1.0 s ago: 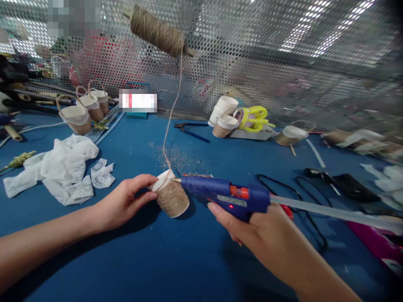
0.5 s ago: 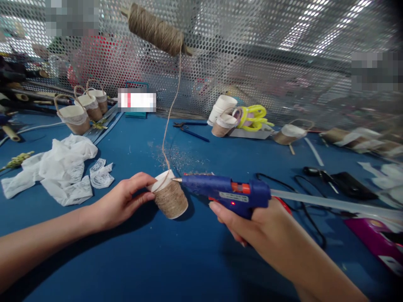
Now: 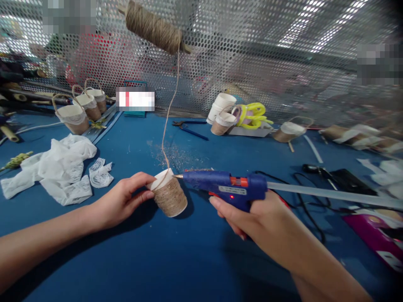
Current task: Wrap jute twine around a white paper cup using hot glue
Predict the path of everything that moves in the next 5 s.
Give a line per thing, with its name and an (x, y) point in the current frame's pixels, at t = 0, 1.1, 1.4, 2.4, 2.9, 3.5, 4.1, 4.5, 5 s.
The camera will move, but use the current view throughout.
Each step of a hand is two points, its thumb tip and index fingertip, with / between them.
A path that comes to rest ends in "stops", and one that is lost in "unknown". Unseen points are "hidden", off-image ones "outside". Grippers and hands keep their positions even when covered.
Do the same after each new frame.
right hand: (211, 200)/(246, 233) (210, 199)/(243, 229) (208, 197)/(237, 222) (207, 195)/(236, 219) (209, 197)/(234, 221) (208, 194)/(229, 215) (210, 200)/(240, 224) (208, 197)/(232, 219) (209, 207)/(233, 236)

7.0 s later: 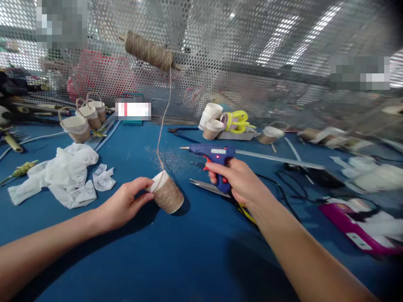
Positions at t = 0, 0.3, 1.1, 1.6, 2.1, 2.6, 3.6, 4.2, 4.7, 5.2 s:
twine-wrapped paper cup: (167, 193) (167, 194) (167, 199) (165, 201) (166, 202) (170, 208) stops
blue hot glue gun: (214, 155) (200, 152) stops
jute twine strand: (164, 117) (164, 117) (166, 124) (173, 122) (172, 121) (178, 122) (182, 120) (182, 119) (178, 122) (179, 122)
left hand: (153, 193)/(155, 194) (152, 193)/(155, 195) (155, 192)/(158, 193) (155, 192)/(159, 191) (154, 193)/(159, 191) (154, 199)/(161, 195) (153, 197)/(157, 190) (155, 198)/(156, 193) (165, 209)/(164, 198) (175, 205)/(171, 206)
right hand: (205, 163)/(208, 168) (198, 155)/(198, 156) (179, 163)/(177, 167) (190, 175)/(193, 185) (186, 173)/(186, 180) (181, 178)/(183, 182) (183, 178)/(184, 185) (182, 176)/(181, 182) (177, 188)/(181, 193) (178, 188)/(184, 194)

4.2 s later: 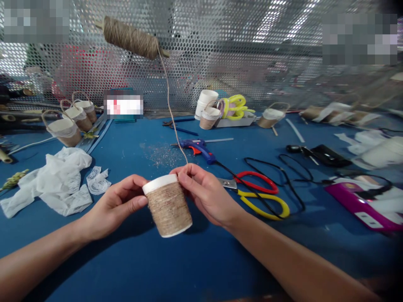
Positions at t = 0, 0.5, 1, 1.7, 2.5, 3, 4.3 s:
twine-wrapped paper cup: (167, 206) (165, 208) (166, 208) (172, 202) (171, 201) (166, 186) (167, 182)
blue hot glue gun: (197, 146) (197, 146) (197, 146) (197, 146) (197, 146) (196, 147) (215, 180)
jute twine strand: (171, 111) (166, 114) (167, 113) (170, 112) (160, 110) stops
left hand: (148, 198)/(150, 193) (161, 209)/(161, 197) (172, 203)/(168, 204) (173, 201)/(164, 201) (166, 194)/(162, 200) (160, 182)/(157, 188) (160, 179)/(154, 184)
right hand: (177, 172)/(177, 178) (172, 185)/(177, 190) (173, 185)/(180, 191) (175, 182)/(182, 188) (188, 161)/(182, 160) (197, 148)/(197, 148) (205, 193)/(226, 220)

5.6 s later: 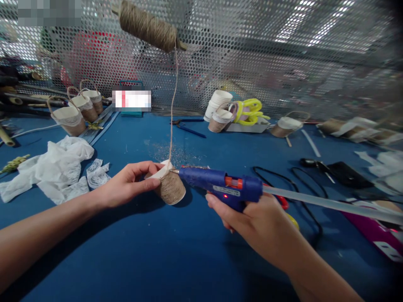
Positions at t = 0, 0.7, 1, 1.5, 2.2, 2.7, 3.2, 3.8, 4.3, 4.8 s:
blue hot glue gun: (223, 186) (221, 191) (219, 195) (224, 185) (226, 185) (226, 183) (224, 183) (223, 187) (225, 183) (225, 184)
right hand: (210, 197)/(231, 228) (209, 200)/(225, 229) (210, 210)/(210, 222) (212, 194)/(229, 225) (213, 195)/(234, 229) (212, 195)/(235, 222) (211, 194)/(228, 216) (212, 199)/(234, 229) (212, 195)/(230, 221) (211, 196)/(235, 225)

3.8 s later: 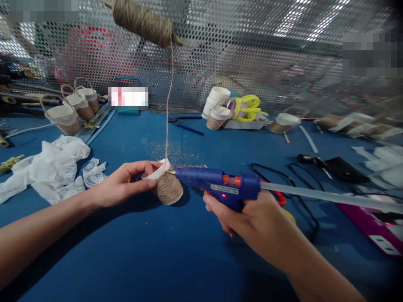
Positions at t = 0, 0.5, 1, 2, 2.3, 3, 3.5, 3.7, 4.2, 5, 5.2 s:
right hand: (209, 197)/(231, 226) (209, 193)/(228, 219) (208, 193)/(233, 223) (208, 201)/(224, 230) (211, 193)/(232, 220) (210, 190)/(227, 208) (208, 190)/(226, 207) (211, 192)/(228, 210) (210, 193)/(236, 222) (211, 196)/(236, 229) (209, 200)/(226, 233)

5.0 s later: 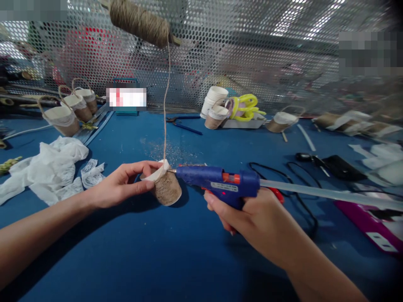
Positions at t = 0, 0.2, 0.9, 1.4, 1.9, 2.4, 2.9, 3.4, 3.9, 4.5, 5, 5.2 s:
twine-wrapped paper cup: (166, 184) (166, 184) (164, 185) (164, 185) (165, 184) (165, 184) (165, 184) (165, 184) (161, 196) (153, 203) (152, 220) (154, 217)
blue hot glue gun: (220, 182) (220, 187) (217, 192) (214, 194) (221, 185) (217, 191) (217, 178) (222, 159) (203, 146) (199, 150) stops
jute twine strand: (164, 103) (164, 103) (164, 103) (164, 103) (164, 103) (164, 103) (164, 103) (164, 103) (164, 103) (166, 100) (172, 106) (172, 105)
left hand: (155, 182)/(147, 188) (156, 182)/(145, 188) (155, 181)/(146, 188) (155, 183)/(148, 188) (155, 182)/(147, 188) (155, 182)/(150, 188) (155, 183)/(145, 188) (157, 183)/(147, 188) (157, 192)/(144, 195) (148, 197)/(136, 200) (142, 212)/(130, 217) (140, 209)/(130, 213)
right hand: (208, 196)/(233, 227) (206, 199)/(223, 232) (203, 204)/(213, 223) (204, 204)/(207, 221) (207, 199)/(227, 225) (204, 204)/(217, 227) (205, 190)/(225, 213) (205, 173)/(211, 185) (201, 148)/(203, 155) (162, 154)/(166, 159) (175, 179)/(179, 182) (174, 177)/(178, 181)

